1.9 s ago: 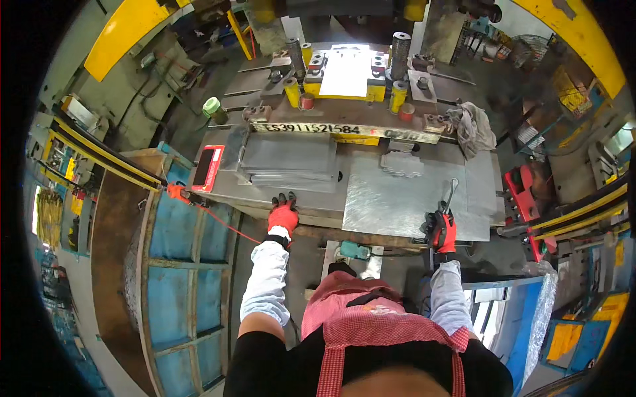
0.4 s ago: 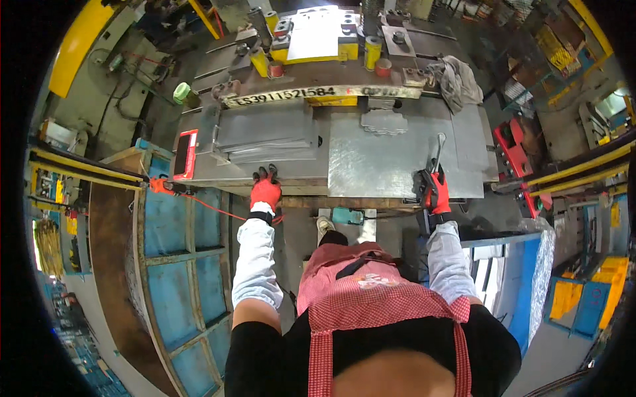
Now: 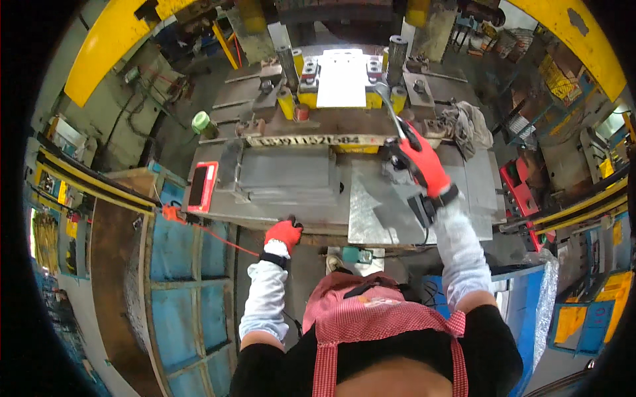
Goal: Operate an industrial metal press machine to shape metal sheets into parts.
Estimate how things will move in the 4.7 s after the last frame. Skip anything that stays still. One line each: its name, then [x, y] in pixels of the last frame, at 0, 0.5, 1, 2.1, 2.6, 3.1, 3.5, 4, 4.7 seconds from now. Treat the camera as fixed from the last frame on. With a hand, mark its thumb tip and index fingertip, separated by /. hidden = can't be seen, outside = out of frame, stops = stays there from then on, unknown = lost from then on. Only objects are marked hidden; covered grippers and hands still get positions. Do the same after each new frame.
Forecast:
metal pickup tool: [394, 111] [390, 89] [420, 188] [366, 95] [424, 160] [442, 202] [442, 202] [444, 210] [436, 204]
rectangular metal sheet: [341, 81] [342, 85] [334, 85] [345, 94] [341, 94] [339, 91] [339, 90] [356, 90] [336, 88]
stamped metal part: hidden [366, 62] [402, 171] hidden [403, 171] stops
left hand: [301, 228]/[293, 220] [331, 109]/[347, 106] [335, 124]/[334, 113] [326, 126]/[353, 136] [323, 121]/[345, 121] [320, 117]/[341, 118] [319, 117]/[340, 118] [335, 113]/[350, 105] [309, 117]/[324, 118]
right hand: [400, 146]/[400, 122] [391, 120]/[387, 108] [421, 208]/[420, 197] [374, 109]/[368, 107] [421, 182]/[423, 167] [436, 220]/[434, 211] [437, 218]/[437, 209] [446, 221]/[442, 215] [431, 216]/[429, 208]

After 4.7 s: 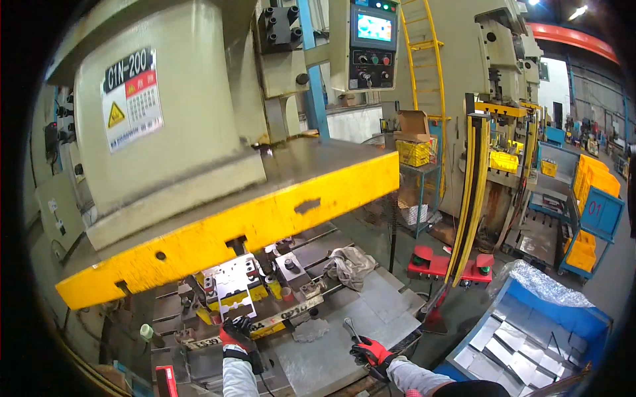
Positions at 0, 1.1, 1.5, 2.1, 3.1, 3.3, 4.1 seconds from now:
metal pickup tool: [355, 335] [240, 274] [309, 306] [340, 324] [365, 335] [332, 331] [282, 364]
rectangular metal sheet: [235, 291] [235, 292] [235, 296] outside hidden hidden hidden
stamped metal part: hidden [232, 273] [283, 293] [311, 330] stops
left hand: [223, 318]/[233, 316] [235, 315]/[250, 311] [230, 321]/[242, 314] outside [323, 333]/[325, 335] [327, 353]/[324, 344] [247, 378]/[248, 369]
right hand: [356, 346]/[353, 342] [245, 290]/[242, 286] [317, 322]/[313, 312] [347, 333]/[345, 336] [368, 356]/[367, 343] [342, 356]/[338, 342] [307, 375]/[297, 366]

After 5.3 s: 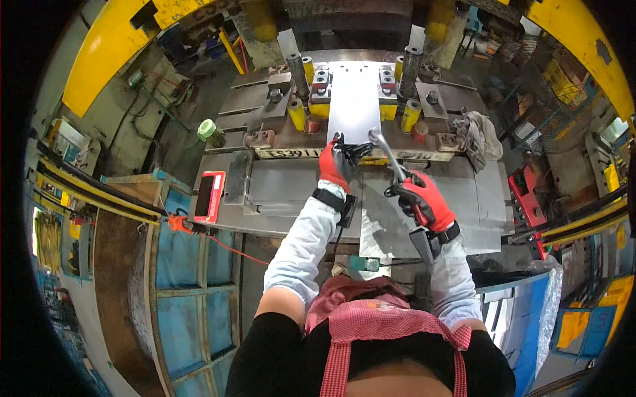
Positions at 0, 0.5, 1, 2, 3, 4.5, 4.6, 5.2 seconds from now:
metal pickup tool: [390, 157] [449, 212] [451, 212] [453, 212] [371, 91] [454, 212] stops
rectangular metal sheet: [354, 103] [350, 103] [347, 103] hidden [349, 104] [351, 91] stops
stamped metal part: hidden hidden hidden hidden [349, 76] [413, 182] stops
left hand: [337, 133]/[355, 133] [333, 129]/[346, 126] [333, 129]/[344, 121] [336, 128]/[345, 126] [334, 130]/[352, 132] [321, 222]/[315, 208] [318, 239]/[312, 222] [314, 238]/[310, 223]
right hand: [402, 189]/[398, 184] [445, 230]/[442, 224] [444, 229]/[445, 219] [446, 229]/[445, 222] [383, 114]/[378, 111] [446, 230]/[446, 219] stops

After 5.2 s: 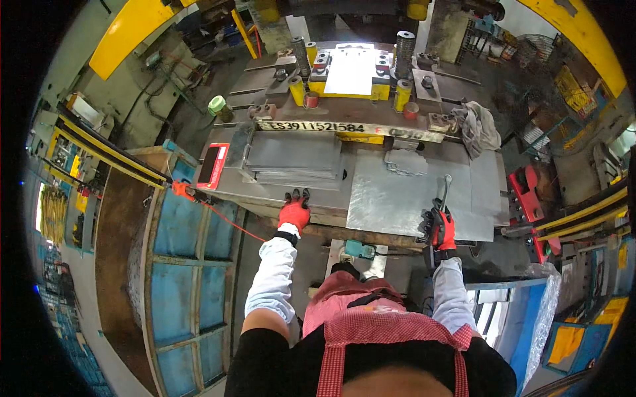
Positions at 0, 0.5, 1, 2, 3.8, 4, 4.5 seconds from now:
metal pickup tool: [445, 195] [445, 195] [445, 194] [388, 94] [380, 125] [377, 86] [416, 122]
rectangular metal sheet: [351, 70] [351, 70] [351, 70] [351, 70] [357, 130] [358, 89] [352, 85]
left hand: [308, 209]/[306, 195] [309, 210]/[306, 196] [308, 208]/[306, 193] [319, 184]/[316, 186] [294, 107]/[314, 109] [329, 116]/[350, 122] [337, 109]/[355, 111]
right hand: [436, 211]/[438, 200] [436, 212]/[437, 201] [435, 211]/[436, 201] [397, 124]/[397, 111] [389, 161]/[387, 142] [383, 103]/[378, 99] [410, 145]/[415, 130]

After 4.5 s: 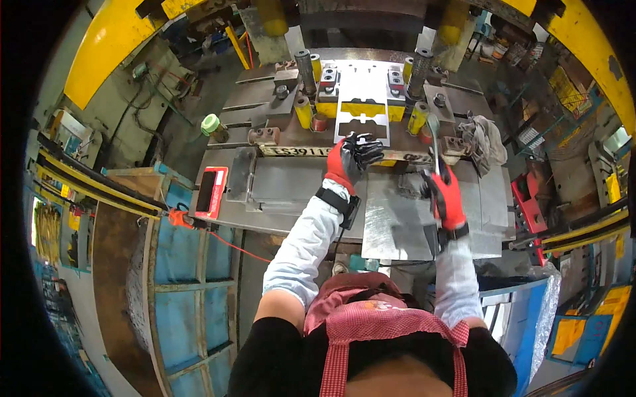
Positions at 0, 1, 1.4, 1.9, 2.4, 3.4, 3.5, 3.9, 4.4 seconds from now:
metal pickup tool: [436, 149] [457, 215] [457, 214] [456, 213] [457, 213] [434, 135] [448, 180] [447, 218] [428, 195]
rectangular metal sheet: [363, 103] [363, 102] [363, 101] [364, 101] [366, 102] [351, 127] [337, 144] [255, 239] [128, 286]
stamped metal part: hidden hidden hidden hidden hidden [411, 104] [429, 149] [423, 186] [423, 186]
left hand: [351, 134]/[370, 135] [350, 131]/[364, 130] [345, 128]/[363, 131] [342, 130]/[358, 129] [345, 130]/[357, 130] [335, 180]/[334, 173] [312, 204]/[308, 200] [251, 295]/[249, 289] [175, 241]/[183, 230]
right hand: [430, 174]/[433, 156] [449, 229]/[449, 221] [448, 229]/[449, 222] [448, 229]/[449, 217] [447, 229]/[448, 219] [430, 169]/[430, 151] [443, 206]/[441, 187] [448, 221]/[444, 217] [426, 222]/[427, 204]

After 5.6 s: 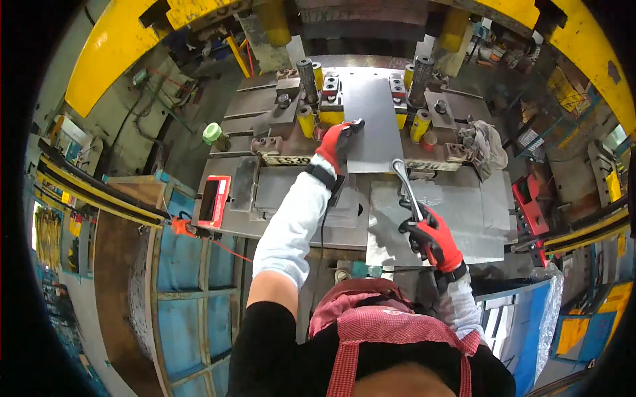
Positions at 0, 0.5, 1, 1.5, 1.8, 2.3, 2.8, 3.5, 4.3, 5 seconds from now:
metal pickup tool: [407, 189] [396, 171] [457, 204] [468, 221] [467, 220] [471, 222] [470, 221] [402, 112] [441, 211] [461, 220]
rectangular metal sheet: [372, 124] [364, 113] [362, 111] [360, 108] [361, 110] [368, 113] [368, 107] [363, 111] [367, 103] [360, 97]
left hand: [357, 129]/[362, 128] [345, 147]/[360, 142] [347, 137]/[361, 137] [344, 139]/[353, 132] [345, 136]/[356, 131] [350, 136]/[362, 133] [343, 134]/[350, 126] [343, 139]/[358, 142] [353, 123]/[364, 122] [313, 249]/[305, 229]
right hand: [415, 227]/[408, 208] [407, 201]/[402, 191] [449, 227]/[452, 213] [456, 233]/[456, 231] [456, 233]/[455, 230] [459, 234]/[460, 227] [456, 232]/[456, 234] [407, 144]/[405, 131] [440, 232]/[439, 221] [452, 237]/[453, 226]

